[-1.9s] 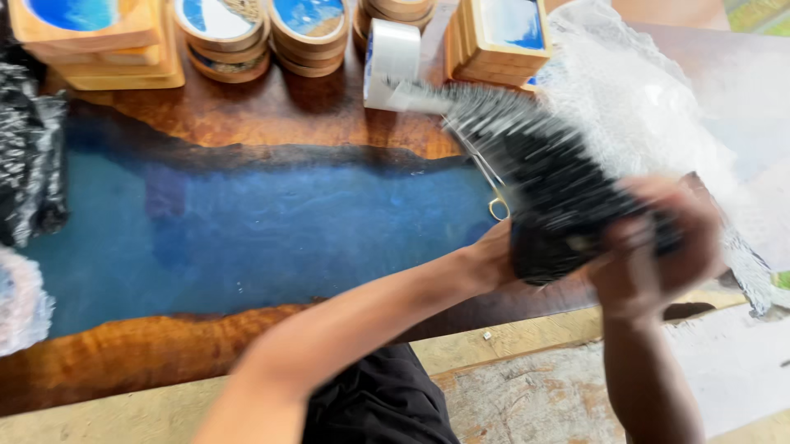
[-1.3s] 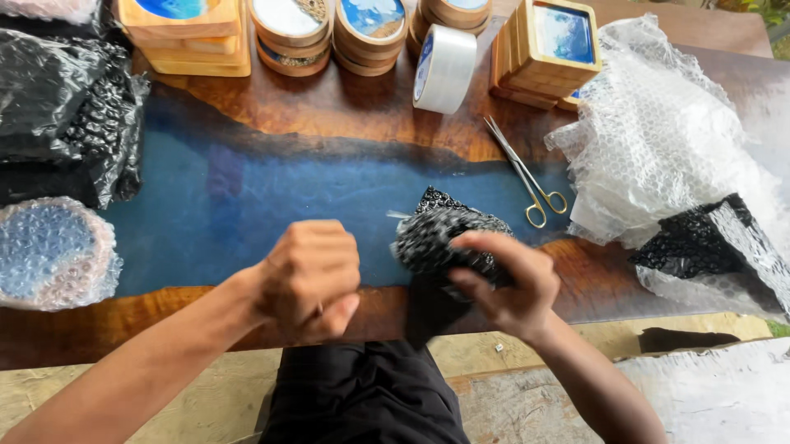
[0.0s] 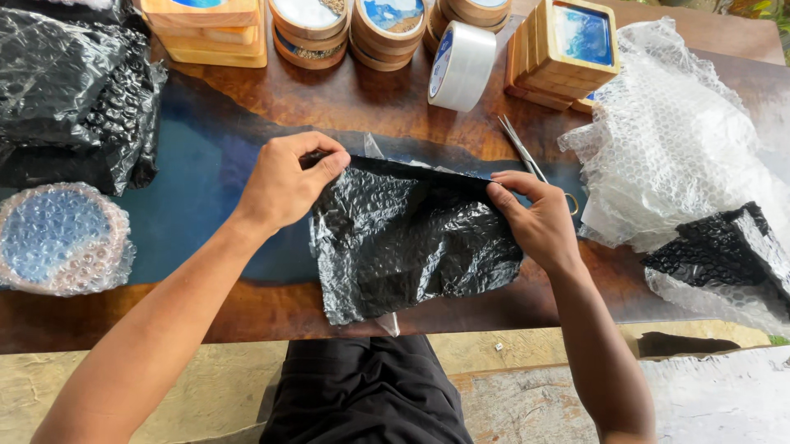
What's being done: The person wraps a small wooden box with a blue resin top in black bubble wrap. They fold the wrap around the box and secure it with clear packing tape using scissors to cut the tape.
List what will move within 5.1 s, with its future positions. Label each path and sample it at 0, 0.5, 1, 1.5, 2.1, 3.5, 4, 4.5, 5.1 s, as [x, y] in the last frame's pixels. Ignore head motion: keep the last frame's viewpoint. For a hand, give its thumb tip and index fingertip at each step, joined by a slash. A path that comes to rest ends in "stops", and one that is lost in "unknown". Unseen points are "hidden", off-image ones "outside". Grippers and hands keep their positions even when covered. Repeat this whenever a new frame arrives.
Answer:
black bubble wrap sheet: [413, 241] [391, 240] [393, 233] [425, 255] [393, 254] [413, 249] [413, 243] [377, 250] [377, 253]
square wooden box with blue resin top: [580, 37] [580, 37] [580, 37] [580, 37] [580, 37] [577, 35] [613, 26] [406, 202] [400, 197]
left hand: [344, 156]/[347, 155] [339, 158]/[334, 155] [336, 151]/[332, 142] [309, 327]/[312, 325] [375, 206]/[393, 189] [380, 220]/[382, 191] [367, 210]/[373, 189] [350, 181]/[353, 162] [345, 184]/[336, 171]
right hand: [491, 187]/[489, 184] [480, 174]/[490, 166] [484, 165]/[487, 158] [560, 312]/[571, 311] [429, 257]/[444, 204] [537, 38]/[632, 30] [574, 39]/[646, 29] [395, 266]/[438, 190] [387, 263]/[433, 193]

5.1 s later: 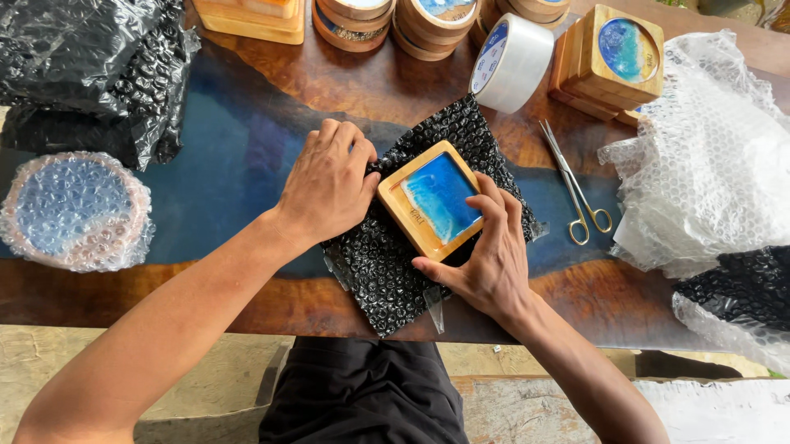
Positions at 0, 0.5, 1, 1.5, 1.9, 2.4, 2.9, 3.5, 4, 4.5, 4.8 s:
black bubble wrap sheet: [401, 253] [397, 252] [395, 252] [416, 232] [417, 231] [397, 255] [400, 251] [402, 251] [400, 251] [397, 245] [407, 198]
square wooden box with blue resin top: [436, 200] [429, 210] [427, 208] [491, 167] [457, 194] [436, 215] [434, 212] [434, 213] [434, 212] [435, 210] [493, 181]
left hand: [375, 177]/[367, 163] [366, 169]/[353, 161] [362, 175]/[366, 152] [366, 176]/[368, 159] [364, 173]/[365, 163] [363, 173]/[363, 155] [365, 181]/[364, 161] [373, 168]/[379, 176] [365, 163]/[371, 167] [355, 152]/[363, 158] [354, 133]/[363, 101]
right hand: [414, 266]/[471, 199] [407, 278]/[455, 199] [407, 278]/[452, 197] [486, 217]/[494, 172] [481, 230]/[445, 217] [451, 280]/[428, 251] [422, 230]/[419, 194] [422, 232]/[418, 192] [422, 231]/[420, 192] [417, 281]/[432, 190] [525, 229]/[485, 157]

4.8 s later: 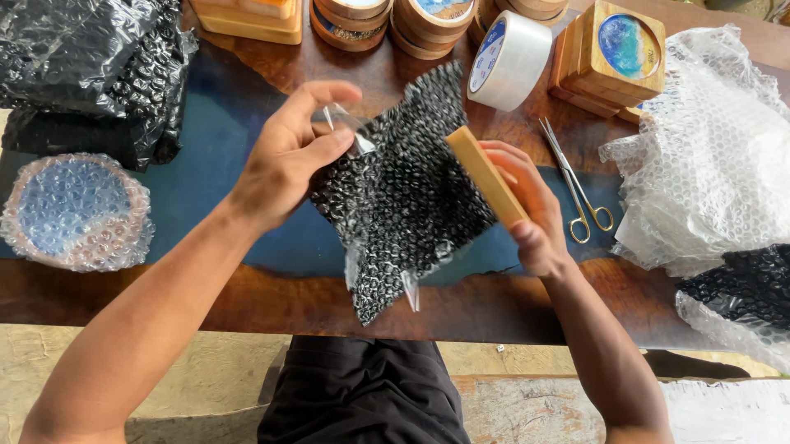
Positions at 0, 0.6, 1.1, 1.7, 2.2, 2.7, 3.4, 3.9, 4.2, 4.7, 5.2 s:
black bubble wrap sheet: [405, 197] [500, 245] [480, 155] [439, 161] [448, 146] [505, 157] [404, 176] [395, 209] [391, 232] [410, 187] [478, 172]
square wooden box with blue resin top: [488, 179] [510, 173] [533, 167] [565, 159] [567, 163] [524, 178] [461, 200] [437, 191] [428, 197] [472, 179] [668, 140]
left hand: [350, 132]/[360, 101] [441, 151]/[485, 166] [424, 123]/[402, 105] [384, 110]/[374, 112] [396, 100]/[407, 69] [416, 115]/[415, 92] [393, 139]/[388, 117] [381, 132]/[371, 119] [384, 136]/[374, 131] [387, 108]/[384, 98] [462, 245]/[444, 256]
right hand: [522, 227]/[482, 155] [567, 173]/[490, 163] [604, 157]/[534, 136] [621, 142]/[537, 117] [625, 145]/[536, 120] [652, 146]/[583, 105] [459, 281]/[479, 191] [403, 246]/[441, 173] [391, 257]/[439, 182] [494, 240]/[491, 159] [709, 211]/[690, 129]

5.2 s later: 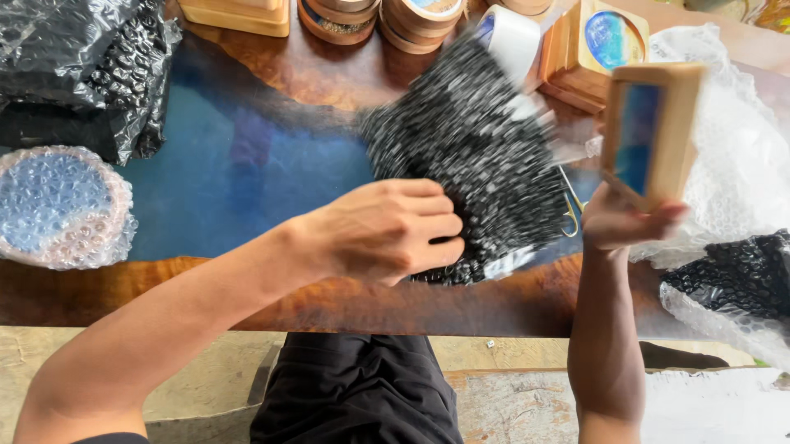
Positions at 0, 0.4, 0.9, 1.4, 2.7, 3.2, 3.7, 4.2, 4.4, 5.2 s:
black bubble wrap sheet: [467, 166] [427, 169] [423, 158] [428, 146] [409, 146] [406, 145] [403, 143] [406, 144] [416, 147] [407, 142]
square wooden box with blue resin top: [650, 136] [514, 178] [443, 201] [443, 197] [413, 204] [409, 204] [409, 201] [415, 192] stops
left hand: [452, 240]/[433, 251] [385, 247]/[390, 255] [387, 260]/[376, 267] [361, 244]/[376, 259] [342, 243]/[366, 204] [325, 219]/[341, 221] [376, 258]/[397, 237] [388, 225]/[374, 201] [389, 229]/[380, 168] [397, 210]/[384, 201]
right hand: [690, 205]/[671, 125] [512, 257]/[531, 157] [450, 266]/[447, 188] [454, 256]/[446, 198] [432, 264]/[401, 216] [415, 256]/[401, 215] [406, 253]/[395, 206] [425, 239]/[428, 220] [429, 228]/[425, 220] [422, 231]/[417, 220]

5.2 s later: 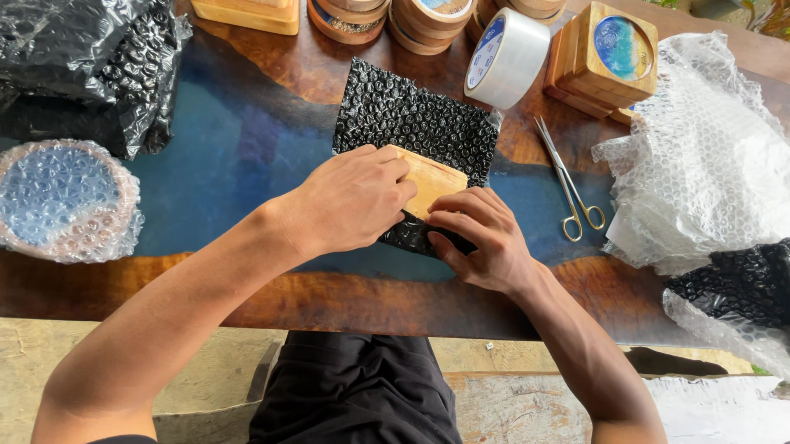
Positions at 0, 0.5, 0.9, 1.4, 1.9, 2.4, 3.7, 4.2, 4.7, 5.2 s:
black bubble wrap sheet: [416, 142] [417, 142] [410, 141] [413, 140] [417, 199] [422, 195] [416, 189] [417, 196] stops
square wooden box with blue resin top: [426, 189] [427, 190] [426, 192] [424, 192] [413, 207] [411, 210] hidden hidden hidden hidden
roll of clear packing tape: [507, 58] [507, 58] [507, 58] [507, 58] [507, 58] [507, 58] [507, 58] [503, 59] [508, 133] [475, 150]
left hand: [404, 209]/[391, 200] [400, 211]/[395, 200] [399, 212]/[394, 188] [399, 214]/[385, 145] [395, 213]/[387, 163] [397, 211]/[391, 178] [411, 211]/[409, 209] [396, 206]/[402, 216] [419, 207]/[418, 200] [424, 198]/[440, 182]
right hand: [429, 231]/[424, 220] [422, 228]/[423, 215] [449, 129]/[453, 82] [434, 126]/[431, 92] [423, 198]/[413, 194] [413, 239]/[419, 216] [420, 226]/[427, 225] [476, 99]/[505, 73] [579, 111]/[535, 108] [527, 129]/[481, 120]

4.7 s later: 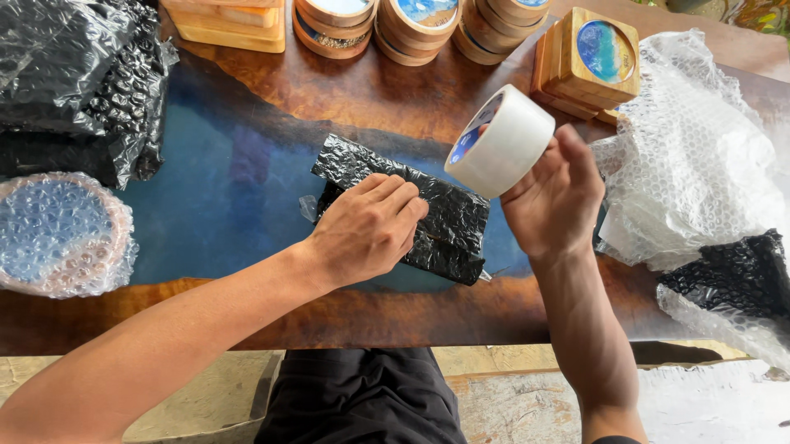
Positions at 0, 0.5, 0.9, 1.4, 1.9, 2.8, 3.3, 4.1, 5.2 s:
roll of clear packing tape: [500, 142] [470, 160] [454, 147] stops
left hand: [415, 218]/[414, 210] [420, 210]/[436, 194] [414, 214]/[432, 192] [412, 210]/[449, 174] [413, 212]/[454, 176] [419, 211]/[458, 173] [417, 212]/[458, 170] [414, 210]/[452, 178] [414, 213]/[450, 165]
right hand: [569, 120]/[526, 118] [519, 139]/[473, 131] [461, 207]/[447, 161] [472, 170]/[479, 149] [489, 165]/[483, 163] [486, 174]/[482, 167] [489, 168]/[483, 165] [491, 176]/[486, 187] [476, 208]/[473, 205]

